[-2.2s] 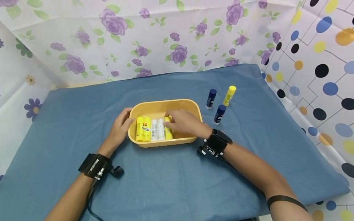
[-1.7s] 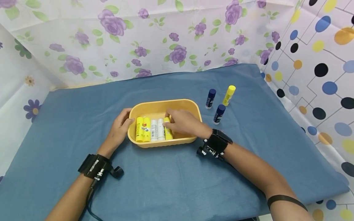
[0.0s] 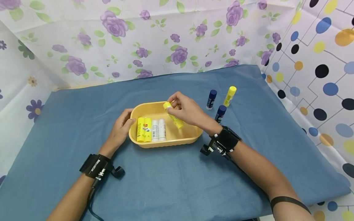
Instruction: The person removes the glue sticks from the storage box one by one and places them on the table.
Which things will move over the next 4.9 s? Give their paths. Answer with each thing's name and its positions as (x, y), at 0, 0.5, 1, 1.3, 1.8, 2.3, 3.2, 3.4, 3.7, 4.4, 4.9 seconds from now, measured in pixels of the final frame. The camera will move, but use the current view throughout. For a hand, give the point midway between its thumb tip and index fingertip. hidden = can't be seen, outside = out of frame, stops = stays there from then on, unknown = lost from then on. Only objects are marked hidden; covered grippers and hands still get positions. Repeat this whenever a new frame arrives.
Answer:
slim yellow glue stick: (174, 115) (173, 110) (179, 105) (185, 100) (197, 90) (215, 77) (239, 92) (238, 97) (238, 102) (233, 111) (233, 112)
right hand: (166, 106) (165, 106) (171, 104) (177, 100) (190, 90) (210, 76) (231, 91) (230, 97) (230, 102) (226, 111) (227, 109)

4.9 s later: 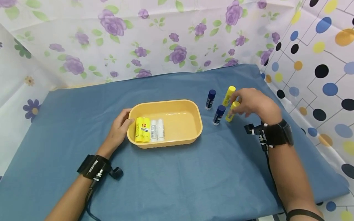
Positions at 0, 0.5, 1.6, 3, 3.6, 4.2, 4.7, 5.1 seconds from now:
white glue stick: (160, 130) (160, 130) (160, 130) (160, 129) (159, 118) (125, 94) (103, 105) (100, 115)
right hand: (226, 109) (237, 97) (178, 108) (155, 124) (153, 110) (121, 87) (99, 97) (93, 107)

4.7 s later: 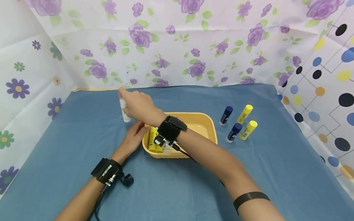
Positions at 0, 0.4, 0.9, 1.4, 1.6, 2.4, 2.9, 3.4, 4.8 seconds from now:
white glue stick: (125, 110) (119, 119) (119, 122) stops
white glue stick: (167, 147) (167, 147) (167, 147) (167, 147) (167, 147) (167, 147) (167, 147) (167, 141) (147, 122)
left hand: (149, 120) (148, 124) (147, 127) (149, 121) stops
right hand: (122, 102) (115, 111) (116, 115) (122, 108) (133, 108) (164, 128) (166, 133) (166, 132) (146, 111)

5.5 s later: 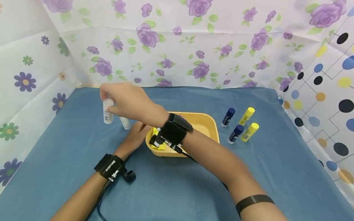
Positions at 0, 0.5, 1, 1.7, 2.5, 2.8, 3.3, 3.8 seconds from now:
white glue stick: (108, 111) (98, 114) (102, 122) stops
thick yellow glue stick with red logo: (161, 147) (161, 147) (161, 147) (161, 147) (161, 147) (161, 147) (163, 138) (163, 136)
right hand: (106, 105) (95, 108) (97, 114) (93, 110) (157, 125) (159, 129) (158, 132) (158, 125)

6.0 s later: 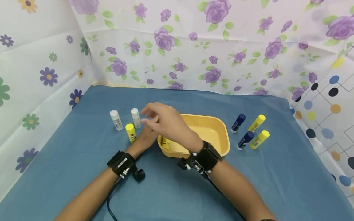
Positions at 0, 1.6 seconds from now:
thick yellow glue stick: (165, 142) (181, 128)
right hand: (141, 120) (179, 132)

